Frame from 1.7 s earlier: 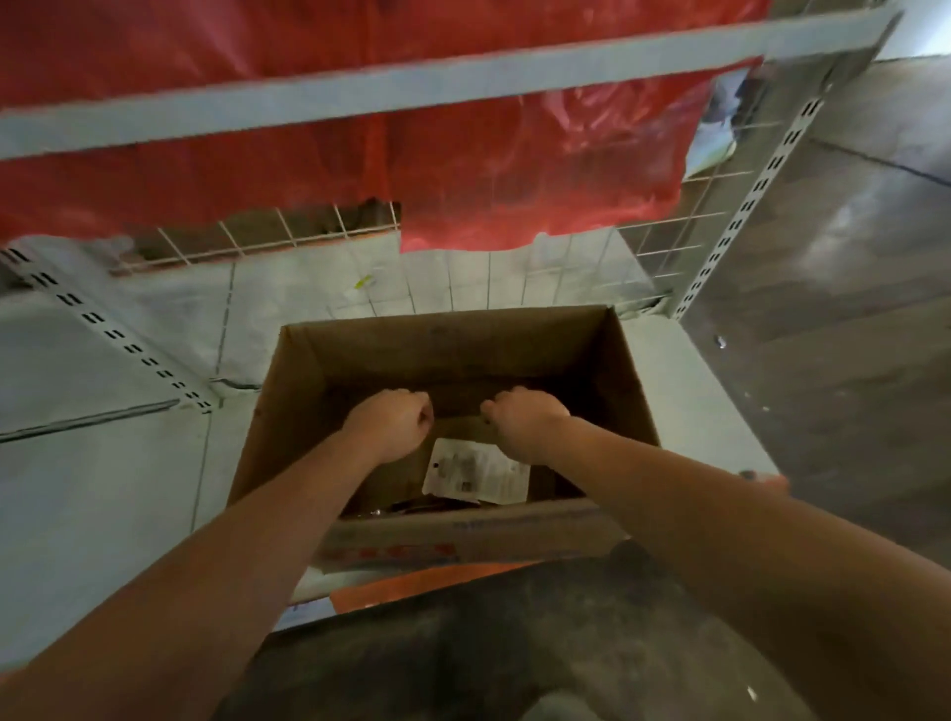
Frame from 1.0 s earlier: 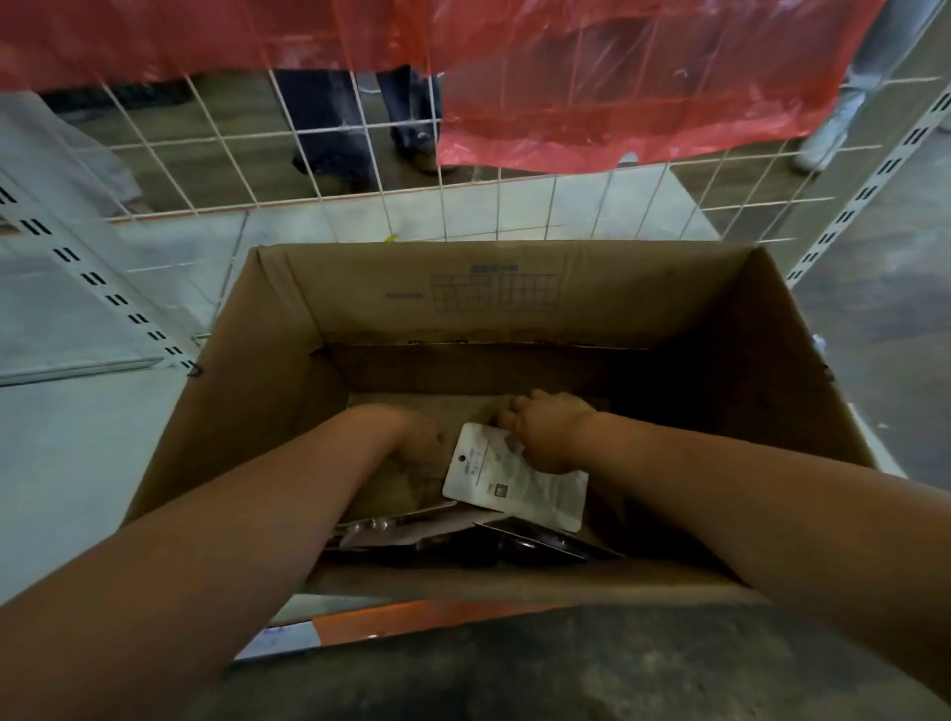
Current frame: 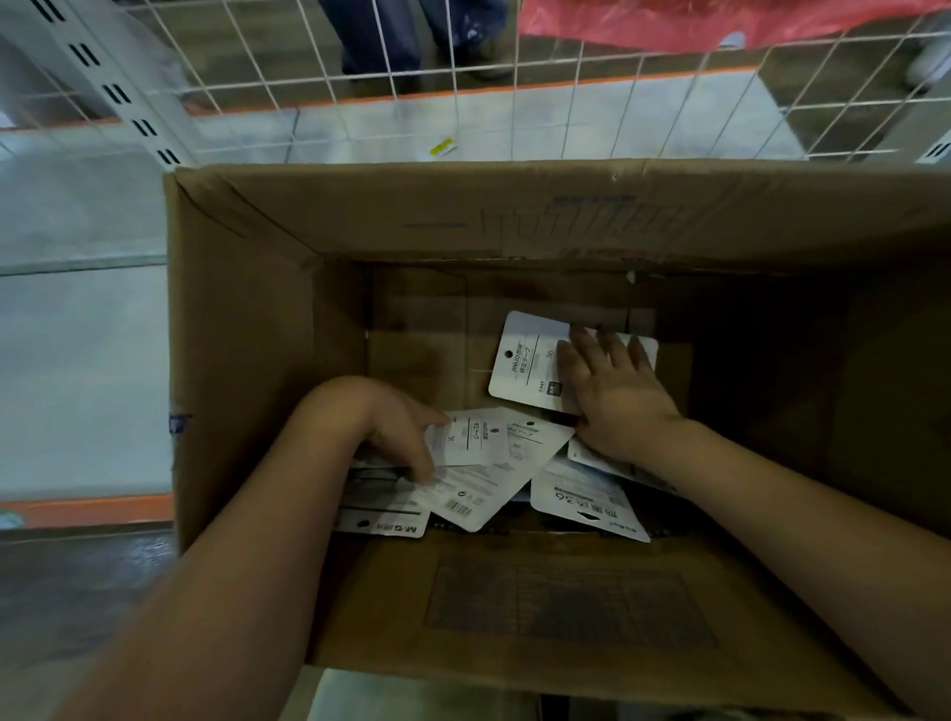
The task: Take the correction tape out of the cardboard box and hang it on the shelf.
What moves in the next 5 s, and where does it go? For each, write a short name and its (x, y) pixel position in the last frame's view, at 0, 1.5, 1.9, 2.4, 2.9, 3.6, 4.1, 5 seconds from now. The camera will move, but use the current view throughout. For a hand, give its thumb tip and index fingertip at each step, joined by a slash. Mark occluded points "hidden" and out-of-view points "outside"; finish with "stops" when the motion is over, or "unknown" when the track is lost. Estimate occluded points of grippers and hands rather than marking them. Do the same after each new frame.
white correction tape pack: (568, 367) (572, 308) (582, 275) (591, 208) (664, 142) hidden hidden hidden
white correction tape pack: (443, 442) (452, 312) (475, 248) (443, 150) outside hidden hidden hidden
left hand: (429, 481)/(448, 416) (465, 297)/(463, 314) (468, 236)/(481, 249) (419, 160)/(444, 162) (354, 110)/(382, 126) unknown
right hand: (576, 413)/(563, 332) (565, 318)/(572, 313) (570, 292)/(555, 287) (606, 183)/(581, 198) (715, 88)/(664, 100) unknown

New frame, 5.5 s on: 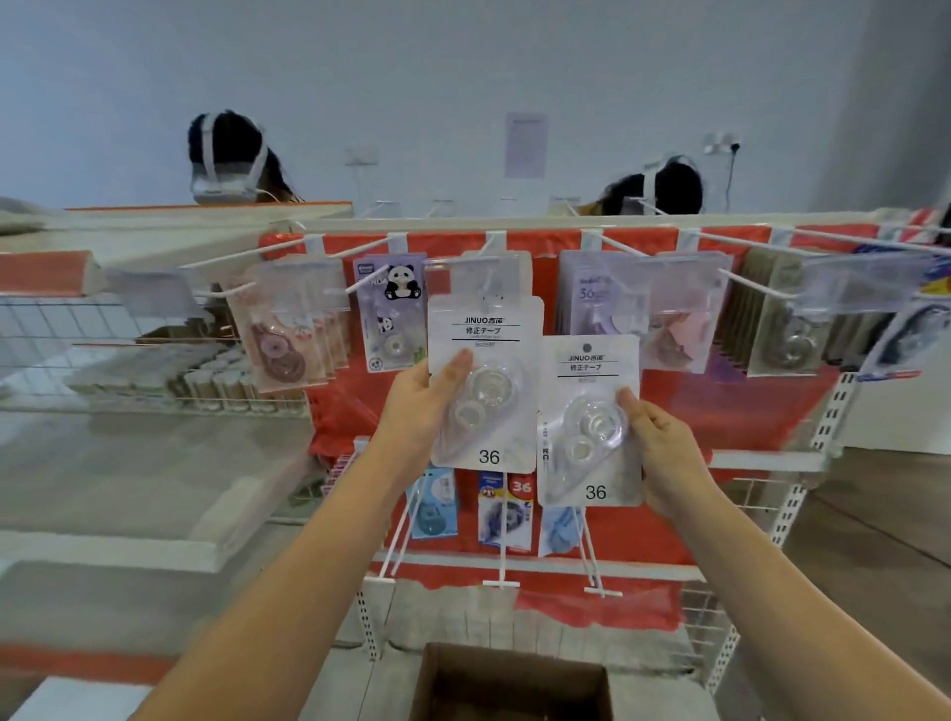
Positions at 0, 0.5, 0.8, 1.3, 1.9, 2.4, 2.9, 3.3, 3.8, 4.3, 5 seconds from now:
white correction tape pack: (590, 421) (587, 421) (589, 410) (561, 396) (498, 367) (491, 373) (501, 341) (497, 330) (497, 330) (497, 330) hidden
white correction tape pack: (484, 384) (491, 368) (485, 339) (471, 328) (460, 269) (460, 269) hidden hidden hidden hidden hidden
left hand: (469, 352)/(482, 352) (471, 335)/(479, 346) (477, 319)/(480, 333) (469, 316)/(456, 344) (419, 361)/(402, 372) (432, 393)/(421, 396) (434, 399)/(418, 405) (431, 413)/(423, 415) (464, 494)/(457, 491) (469, 660)/(455, 660) (469, 703)/(458, 717)
right hand: (614, 384)/(593, 407) (609, 388)/(593, 408) (609, 375)/(596, 405) (587, 362)/(565, 379) (523, 335)/(520, 375) (516, 340)/(522, 383) (525, 313)/(524, 341) (537, 325)/(529, 376) (554, 494)/(552, 497) (544, 682)/(544, 686) outside

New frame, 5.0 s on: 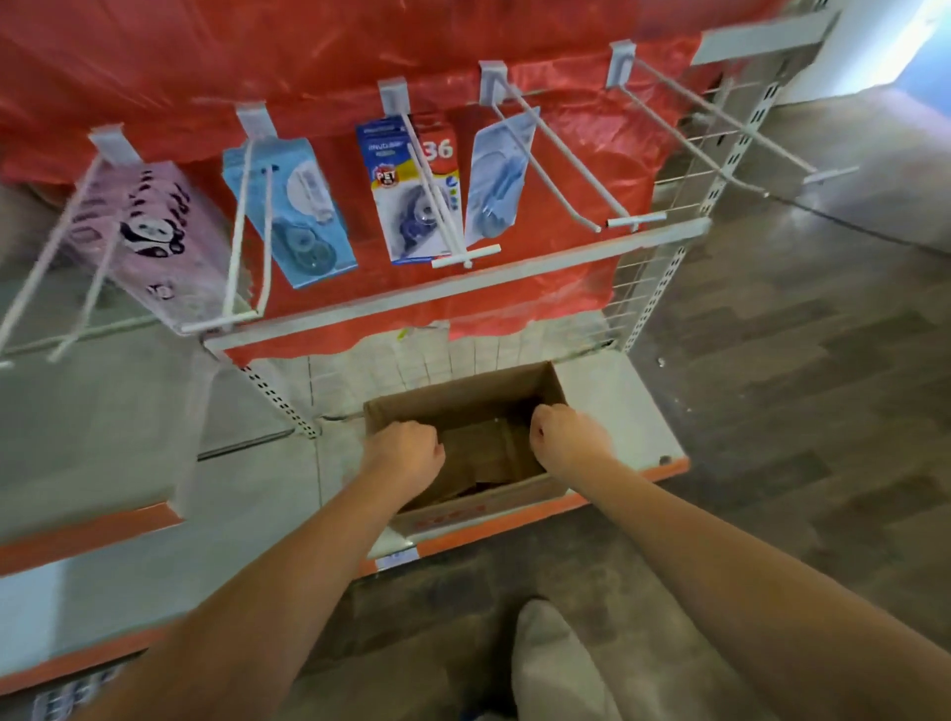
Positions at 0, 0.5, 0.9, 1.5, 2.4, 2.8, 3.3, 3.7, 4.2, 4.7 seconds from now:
white correction tape pack: hidden hidden hidden (464, 496) (462, 514) (456, 503) (455, 478) (461, 473) (453, 472) (459, 466)
blue correction tape pack: hidden hidden hidden (522, 484) (523, 496) (517, 482) (521, 471) (514, 466) (509, 467) (503, 464)
left hand: (440, 433)/(431, 450) (454, 414)/(450, 422) (458, 413)/(451, 417) (458, 449)/(449, 450) (479, 525)/(465, 496) (461, 499)/(463, 496) (451, 470)/(455, 472) (459, 474)/(462, 464) (459, 470)/(459, 463) (463, 465)/(465, 456)
right hand: (534, 420)/(533, 424) (495, 401)/(496, 402) (482, 407)/(483, 404) (491, 439)/(494, 434) (520, 516)/(511, 483) (522, 490)/(518, 480) (514, 469)/(510, 463) (507, 460)/(504, 461) (509, 467)/(504, 464) (484, 458)/(493, 458)

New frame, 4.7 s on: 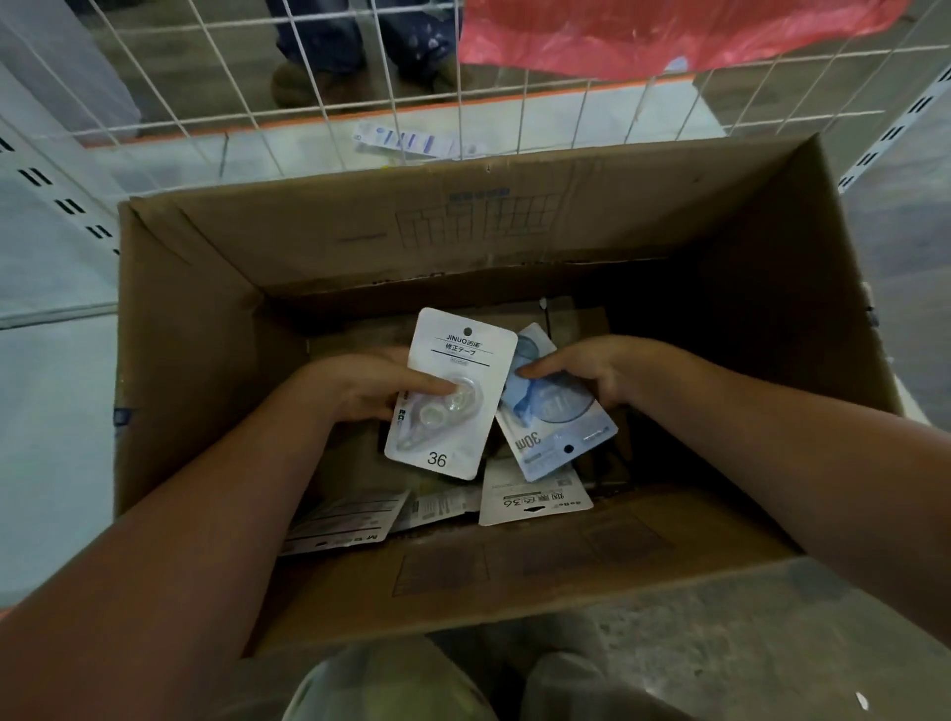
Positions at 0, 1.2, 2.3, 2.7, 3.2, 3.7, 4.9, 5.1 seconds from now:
white correction tape pack: (450, 394) (288, 58) hidden hidden hidden hidden hidden hidden
blue correction tape pack: (550, 404) (564, 8) hidden hidden hidden hidden hidden hidden
left hand: (459, 392)/(466, 375) outside unknown
right hand: (511, 383)/(530, 388) outside unknown

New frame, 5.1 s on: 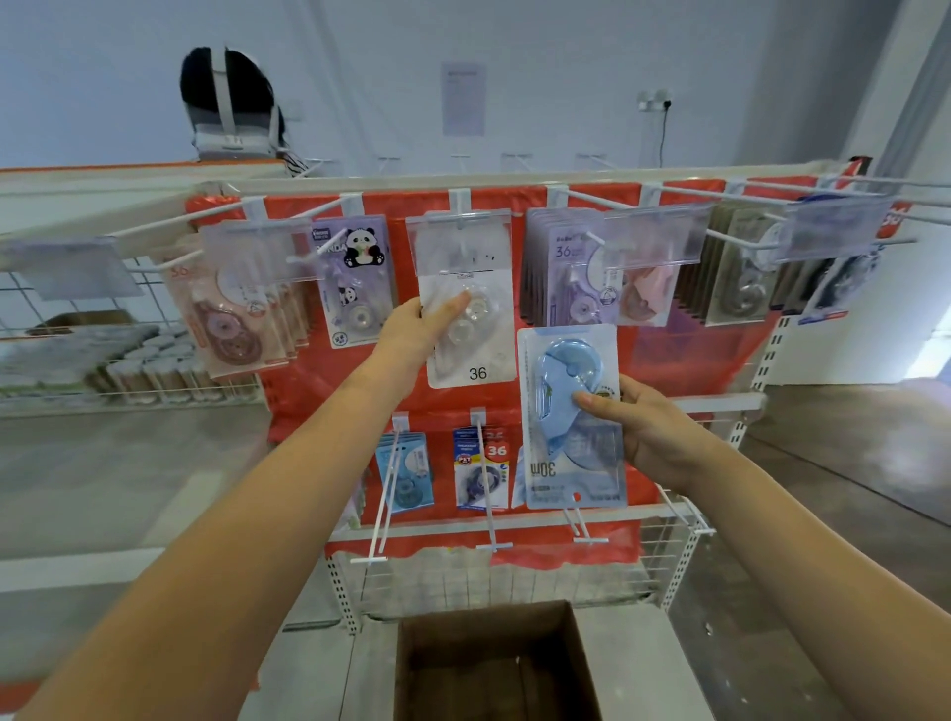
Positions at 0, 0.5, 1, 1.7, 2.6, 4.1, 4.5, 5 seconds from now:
blue correction tape pack: (572, 416) (540, 399) (507, 409) (491, 431) (546, 651) (569, 547) (576, 543) (549, 494)
left hand: (467, 290)/(455, 303) (447, 437)/(451, 438) (489, 467)/(490, 447) (466, 400)/(466, 396) (481, 634)/(472, 640) (490, 620)/(488, 614) (496, 625)/(493, 626) (497, 633)/(492, 634)
right hand: (577, 401)/(560, 383) (543, 380)/(531, 365) (509, 399)/(504, 381) (495, 477)/(494, 436) (543, 692)/(544, 657) (567, 598)/(573, 567) (574, 594)/(576, 558) (550, 525)/(543, 520)

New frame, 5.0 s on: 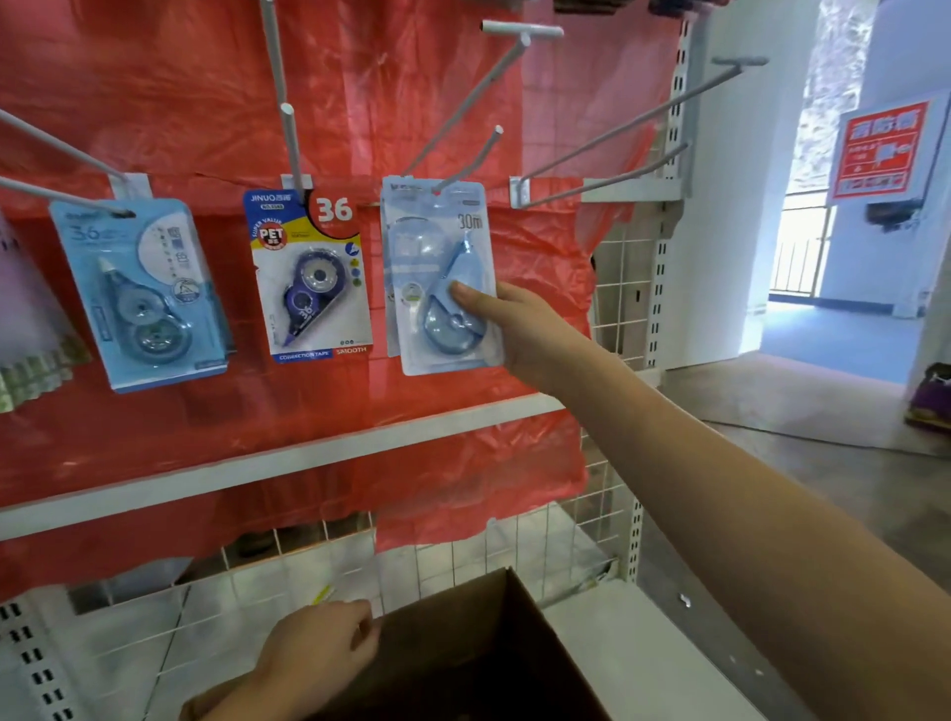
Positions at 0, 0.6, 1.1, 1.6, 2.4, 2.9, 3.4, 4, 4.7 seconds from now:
blue correction tape pack: (443, 277) (423, 265) (425, 294) hidden hidden hidden hidden hidden hidden
left hand: (393, 611)/(383, 622) (366, 651)/(353, 662) (377, 712)/outside outside outside outside outside outside outside
right hand: (451, 291)/(438, 297) (421, 294)/(427, 313) (410, 613)/(404, 610) outside outside outside outside outside outside

